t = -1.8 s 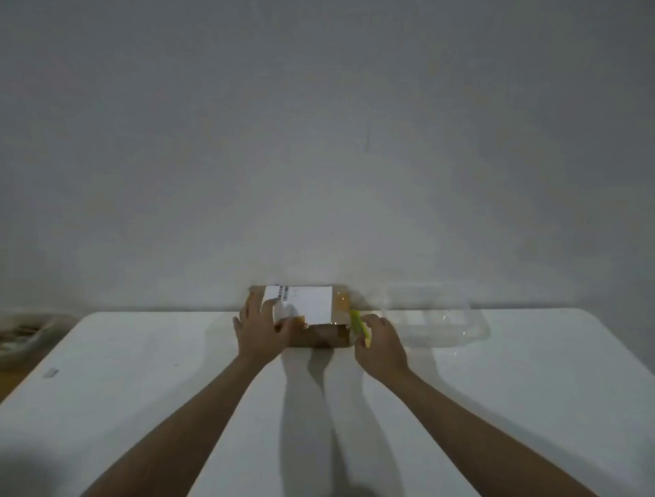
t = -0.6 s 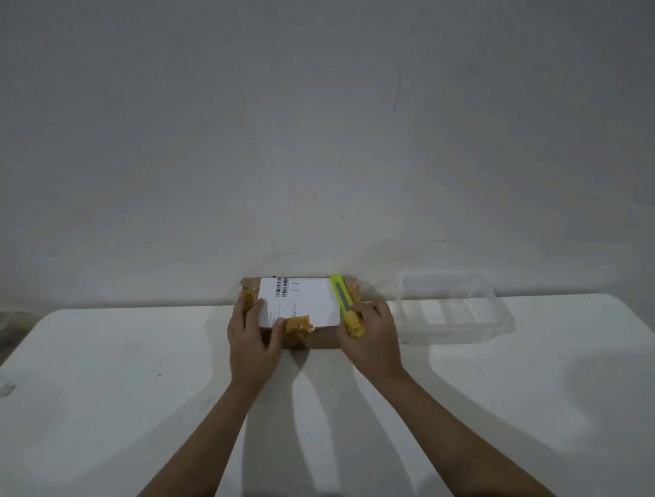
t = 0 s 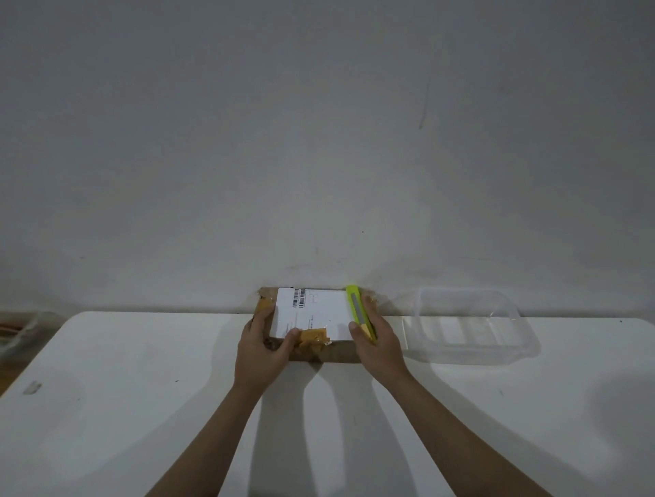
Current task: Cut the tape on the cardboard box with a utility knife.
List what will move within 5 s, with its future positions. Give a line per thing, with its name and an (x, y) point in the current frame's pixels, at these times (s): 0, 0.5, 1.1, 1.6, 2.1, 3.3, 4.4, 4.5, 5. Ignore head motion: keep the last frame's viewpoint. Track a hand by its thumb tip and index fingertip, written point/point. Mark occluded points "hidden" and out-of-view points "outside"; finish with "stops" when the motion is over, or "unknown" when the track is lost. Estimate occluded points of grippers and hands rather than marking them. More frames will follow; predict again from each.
cardboard box with white label: (314, 323) (332, 391) (343, 432) (346, 433) (344, 433) stops
yellow-green utility knife: (361, 314) (390, 379) (418, 434) (452, 417) (449, 434) (472, 444) (468, 446) stops
left hand: (297, 331)/(275, 303) (308, 405)/(278, 369) (320, 452)/(288, 408) (382, 423)/(370, 370) (383, 424)/(371, 374) (381, 423)/(371, 375) (380, 425)/(370, 379) stops
right hand: (352, 321)/(364, 292) (380, 395)/(392, 352) (414, 456)/(419, 403) (451, 431)/(452, 394) (452, 447)/(448, 405) (471, 447)/(467, 428) (470, 449)/(460, 431) (467, 445)/(457, 427) (471, 455)/(459, 437)

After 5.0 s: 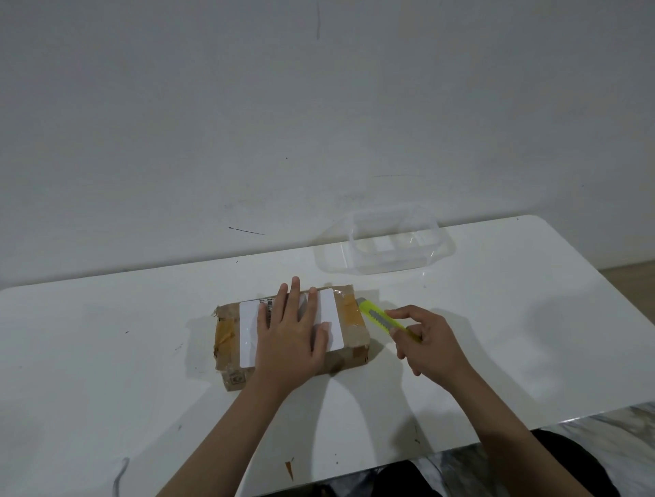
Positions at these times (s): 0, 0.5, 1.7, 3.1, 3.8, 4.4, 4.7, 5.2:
yellow-green utility knife: (389, 323) (398, 349) (368, 308) (357, 316) (342, 309) (347, 309) (351, 309) (356, 328)
left hand: (321, 324)/(311, 294) (322, 322)/(311, 292) (306, 325)/(300, 292) (321, 340)/(286, 287) stops
right hand: (395, 328)/(384, 316) (403, 351)/(391, 340) (363, 303)/(365, 301) (359, 317)/(357, 307) (348, 309)/(342, 299) (354, 309)/(345, 302) (357, 308)/(349, 301) (361, 329)/(353, 323)

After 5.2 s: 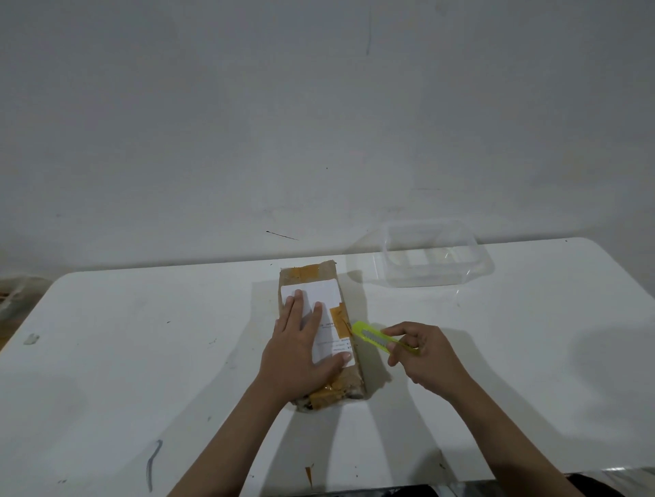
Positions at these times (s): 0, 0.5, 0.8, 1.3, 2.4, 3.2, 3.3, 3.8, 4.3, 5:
cardboard box with white label: (319, 335) (318, 334) (319, 335) (319, 335) (319, 335) (314, 323) (315, 325) (311, 321) (304, 320) (304, 325)
yellow-green utility knife: (385, 341) (376, 326) (377, 330) (382, 340) (388, 373) (399, 350) (403, 347) (418, 348) (410, 339) (406, 328)
left hand: (347, 351)/(319, 296) (348, 352)/(318, 296) (348, 352)/(318, 296) (347, 352)/(318, 296) (349, 350)/(319, 295) (340, 338)/(316, 298) (345, 358)/(345, 312) (352, 358)/(351, 319) (353, 332)/(348, 301) (359, 333)/(346, 306)
right hand: (389, 343)/(382, 336) (385, 326)/(377, 318) (386, 333)/(377, 324) (389, 343)/(381, 334) (390, 369)/(381, 362) (400, 344)/(396, 344) (403, 341)/(400, 340) (419, 343)/(414, 342) (412, 339)/(409, 325) (405, 330)/(401, 314)

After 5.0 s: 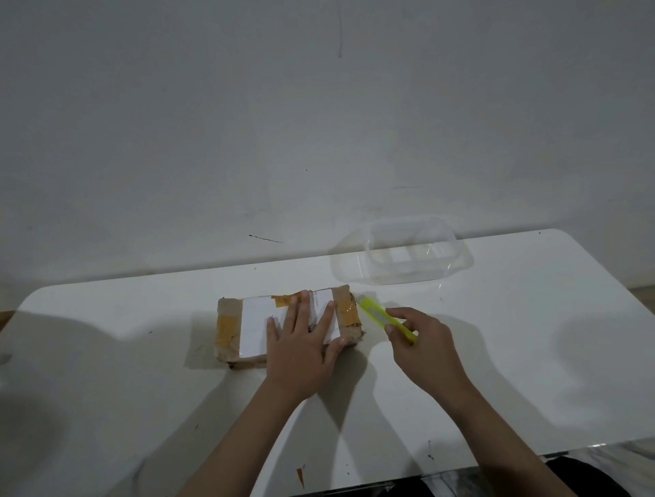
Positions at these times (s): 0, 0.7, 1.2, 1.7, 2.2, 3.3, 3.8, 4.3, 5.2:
yellow-green utility knife: (390, 323) (377, 309) (376, 309) (379, 309) (372, 302) (376, 314) (389, 369) (381, 311) (380, 322)
right hand: (389, 325)/(385, 310) (375, 307)/(371, 300) (373, 308)/(370, 300) (383, 314)/(377, 309) (377, 308)/(370, 301) (387, 318)/(380, 315) (396, 366)/(387, 361) (384, 310)/(377, 297) (389, 324)/(381, 317)

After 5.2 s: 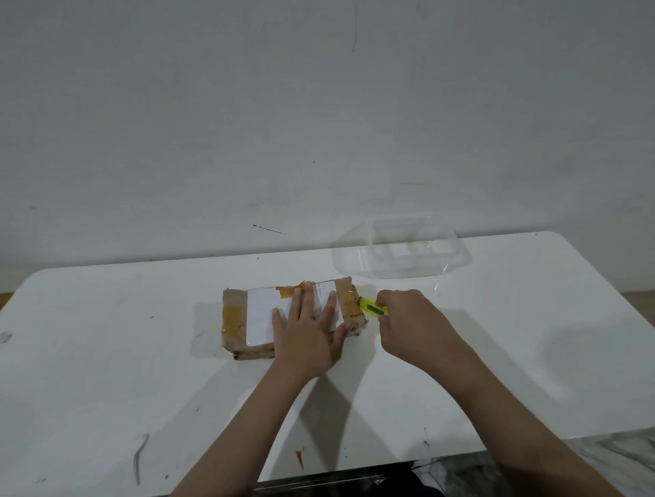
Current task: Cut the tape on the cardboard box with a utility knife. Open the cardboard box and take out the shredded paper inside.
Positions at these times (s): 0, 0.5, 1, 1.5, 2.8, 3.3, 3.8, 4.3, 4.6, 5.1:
cardboard box with white label: (293, 318) (291, 318) (293, 317) (293, 318) (293, 316) (293, 316) (274, 317) (276, 316) (274, 314) (272, 309)
yellow-green utility knife: (382, 312) (385, 323) (394, 328) (404, 323) (411, 303) (402, 302) (359, 274) (349, 262) (340, 263) (340, 263)
left hand: (346, 318)/(332, 287) (345, 318)/(333, 286) (347, 318)/(334, 287) (347, 320)/(335, 288) (346, 318)/(336, 287) (347, 319)/(336, 287) (327, 323)/(318, 290) (328, 324)/(318, 289) (327, 325)/(319, 288) (297, 320)/(284, 297)
right hand: (391, 314)/(383, 307) (388, 324)/(382, 317) (393, 323)/(390, 319) (400, 328)/(391, 309) (406, 304)/(403, 296) (406, 311)/(399, 292) (364, 294)/(365, 275) (355, 285)/(358, 274) (337, 277)/(330, 267) (322, 297)/(318, 291)

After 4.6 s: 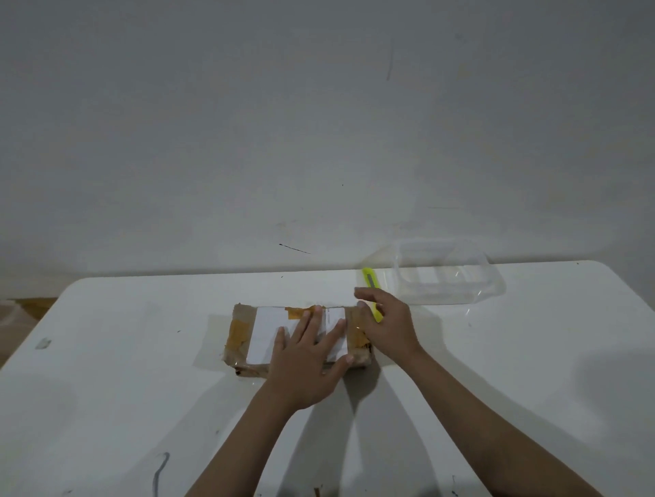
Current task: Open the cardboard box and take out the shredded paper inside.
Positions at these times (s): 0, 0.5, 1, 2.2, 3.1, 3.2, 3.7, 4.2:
cardboard box with white label: (298, 339) (295, 332) (293, 334) (324, 335) (343, 345) (344, 345) (337, 337) (336, 335)
left hand: (351, 355)/(344, 313) (320, 347)/(307, 320) (307, 345)/(302, 319) (284, 351)/(263, 319) (302, 346)/(273, 315) (302, 342)/(270, 311) (296, 333)/(262, 307) (304, 315)/(289, 291)
right hand: (363, 302)/(356, 292) (346, 323)/(342, 316) (317, 301)/(310, 287) (368, 343)/(376, 307) (388, 332)/(398, 319) (386, 329)/(399, 315) (380, 318)/(404, 287) (365, 305)/(383, 271)

